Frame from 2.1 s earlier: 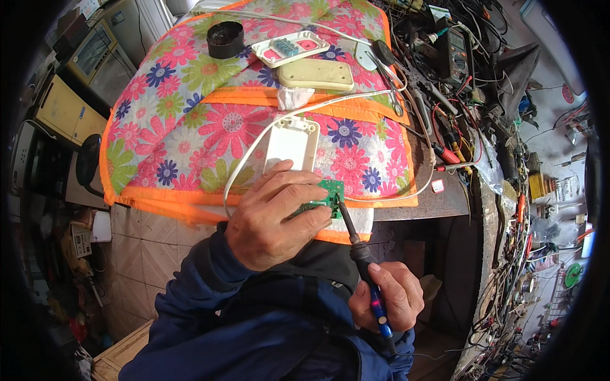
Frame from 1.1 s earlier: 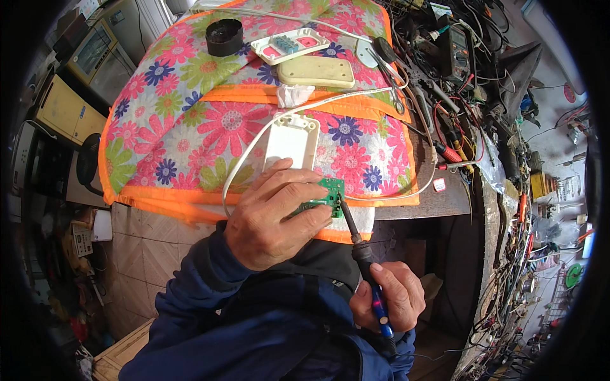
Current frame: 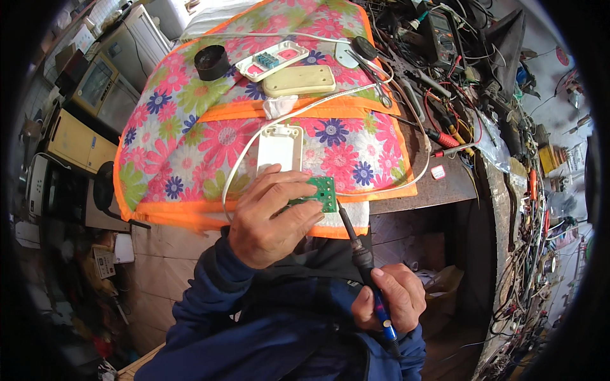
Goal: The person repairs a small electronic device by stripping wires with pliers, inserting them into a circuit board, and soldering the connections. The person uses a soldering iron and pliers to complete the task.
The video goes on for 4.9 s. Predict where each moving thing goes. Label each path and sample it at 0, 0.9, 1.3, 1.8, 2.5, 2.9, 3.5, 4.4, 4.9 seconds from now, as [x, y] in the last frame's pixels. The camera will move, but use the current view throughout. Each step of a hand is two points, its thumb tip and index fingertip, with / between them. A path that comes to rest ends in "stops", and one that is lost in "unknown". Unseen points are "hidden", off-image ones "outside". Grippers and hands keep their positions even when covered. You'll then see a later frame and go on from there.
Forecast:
blue and black soldering iron: [366, 267] [361, 261] [359, 260] [359, 259] [363, 258] [365, 257] [380, 252] stops
right hand: [362, 287]/[375, 269] [358, 280]/[369, 261] [356, 280]/[367, 260] [359, 279]/[369, 259] [365, 279]/[376, 257] [367, 277]/[378, 256] [390, 265]/[391, 245] stops

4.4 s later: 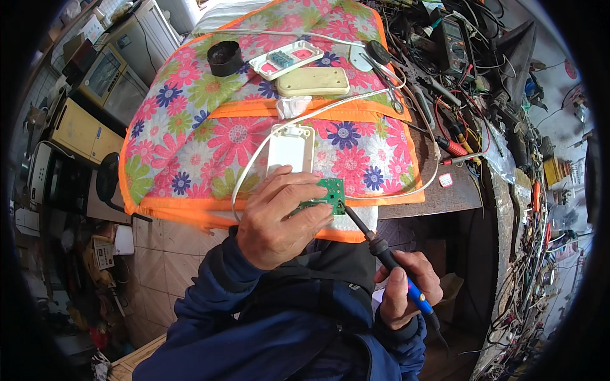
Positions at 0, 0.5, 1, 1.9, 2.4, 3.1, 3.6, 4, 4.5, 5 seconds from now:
blue and black soldering iron: [386, 257] [386, 256] [386, 257] [422, 209] [416, 178] [374, 95] [379, 92] [362, 95] [365, 97] [366, 98]
green circuit board: [327, 193] [327, 194] [328, 191] [329, 188] [311, 161] [300, 120] [304, 125] [305, 122] [306, 125] [309, 126]
white plastic casing half: [291, 151] [291, 151] [291, 151] [291, 151] [291, 169] [286, 165] stops
white power cord: [255, 152] [255, 152] [255, 152] [253, 148] [274, 131] [259, 238] [261, 241] [260, 246] [261, 252] [261, 254]
thin off-white cable: [388, 197] [388, 197] [388, 197] [390, 197] [377, 178] [347, 136] [351, 133] [424, 150] stops
right hand: [397, 272]/[398, 251] [395, 270]/[396, 251] [395, 271]/[396, 251] [404, 240]/[416, 211] [369, 198]/[392, 185] [320, 132]/[339, 110] [326, 126]/[339, 109] [327, 129]/[325, 116] [330, 132]/[332, 119] [331, 133]/[333, 120]

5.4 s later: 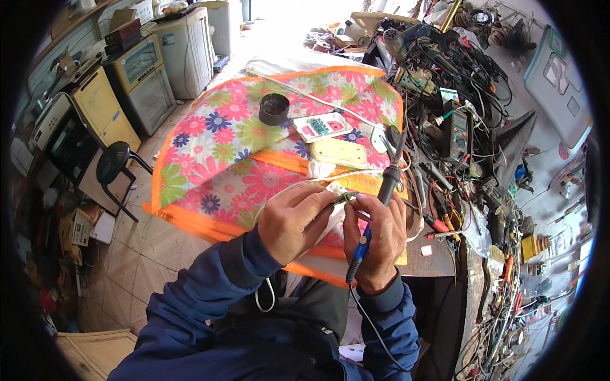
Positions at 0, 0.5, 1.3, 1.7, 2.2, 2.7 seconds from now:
blue and black soldering iron: [387, 189] [386, 220] [390, 296] [350, 312] [344, 304] [343, 301]
green circuit board: [341, 198] [347, 227] [337, 235] stops
white power cord: [269, 285] [281, 190] stops
thin off-white cable: [417, 231] [413, 251] [381, 254] stops
left hand: [327, 208]/[333, 193] [330, 236]/[341, 226] [330, 248]/[337, 240] [329, 251]/[335, 242] stops
right hand: [355, 207]/[362, 197] [352, 238]/[365, 228] [384, 351]/[402, 295] [338, 326]/[357, 309] [333, 317]/[347, 301] [332, 312]/[346, 297]

